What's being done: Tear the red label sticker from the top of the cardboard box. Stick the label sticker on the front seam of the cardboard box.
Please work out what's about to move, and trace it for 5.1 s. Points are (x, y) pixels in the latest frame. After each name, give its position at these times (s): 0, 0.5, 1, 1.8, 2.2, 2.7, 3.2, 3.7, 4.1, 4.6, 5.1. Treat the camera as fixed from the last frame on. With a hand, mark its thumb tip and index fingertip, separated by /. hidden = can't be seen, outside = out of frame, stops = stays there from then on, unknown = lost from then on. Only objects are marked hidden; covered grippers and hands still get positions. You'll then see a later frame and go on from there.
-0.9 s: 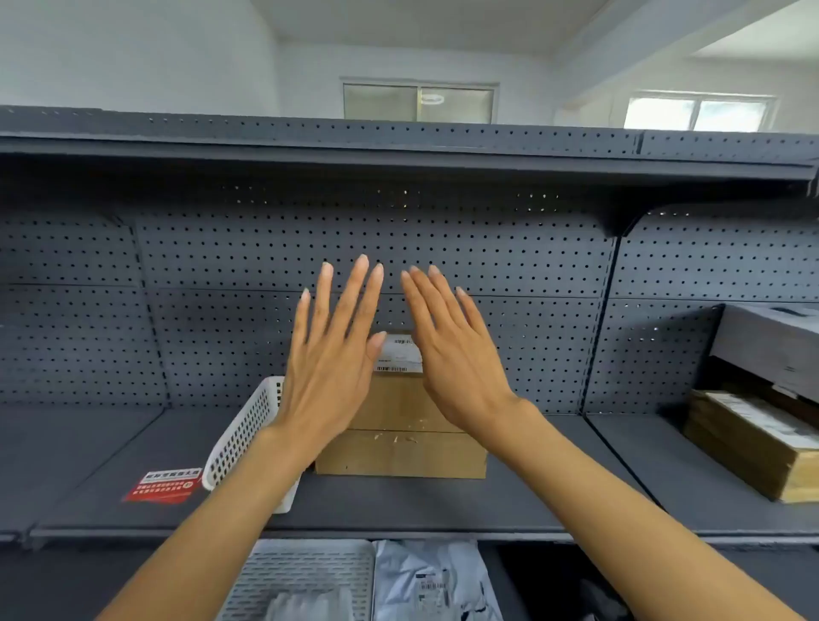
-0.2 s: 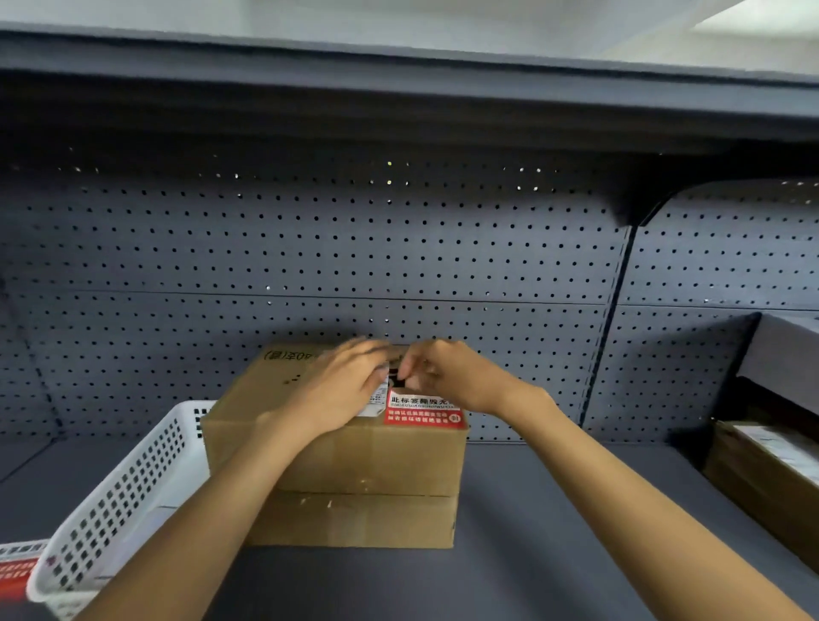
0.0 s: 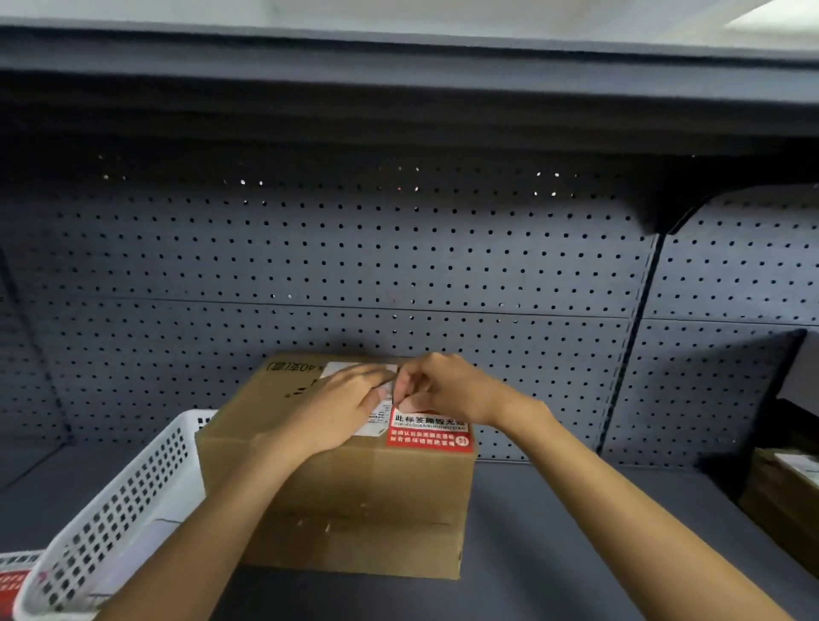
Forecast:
red and white label sticker: (430, 430) (429, 429) (431, 419) (367, 432) (317, 520) (335, 544) (340, 534) (337, 523) (335, 524) (340, 522) (347, 519)
left hand: (389, 387)/(397, 375) (387, 386)/(395, 383) (388, 388)/(393, 384) (341, 397)/(336, 410) (288, 486)/(291, 495) (308, 514)/(300, 528) (317, 508)/(306, 526) (317, 508)/(281, 531) (311, 509)/(277, 534) (328, 511)/(285, 535) (322, 538)/(277, 549)
right hand: (402, 403)/(400, 401) (401, 391)/(398, 399) (403, 372)/(404, 383) (377, 379)/(350, 385) (326, 489)/(338, 467) (365, 512)/(381, 533) (368, 501)/(385, 524) (358, 504)/(400, 530) (361, 498)/(390, 524) (364, 508)/(373, 530) (368, 527)/(386, 546)

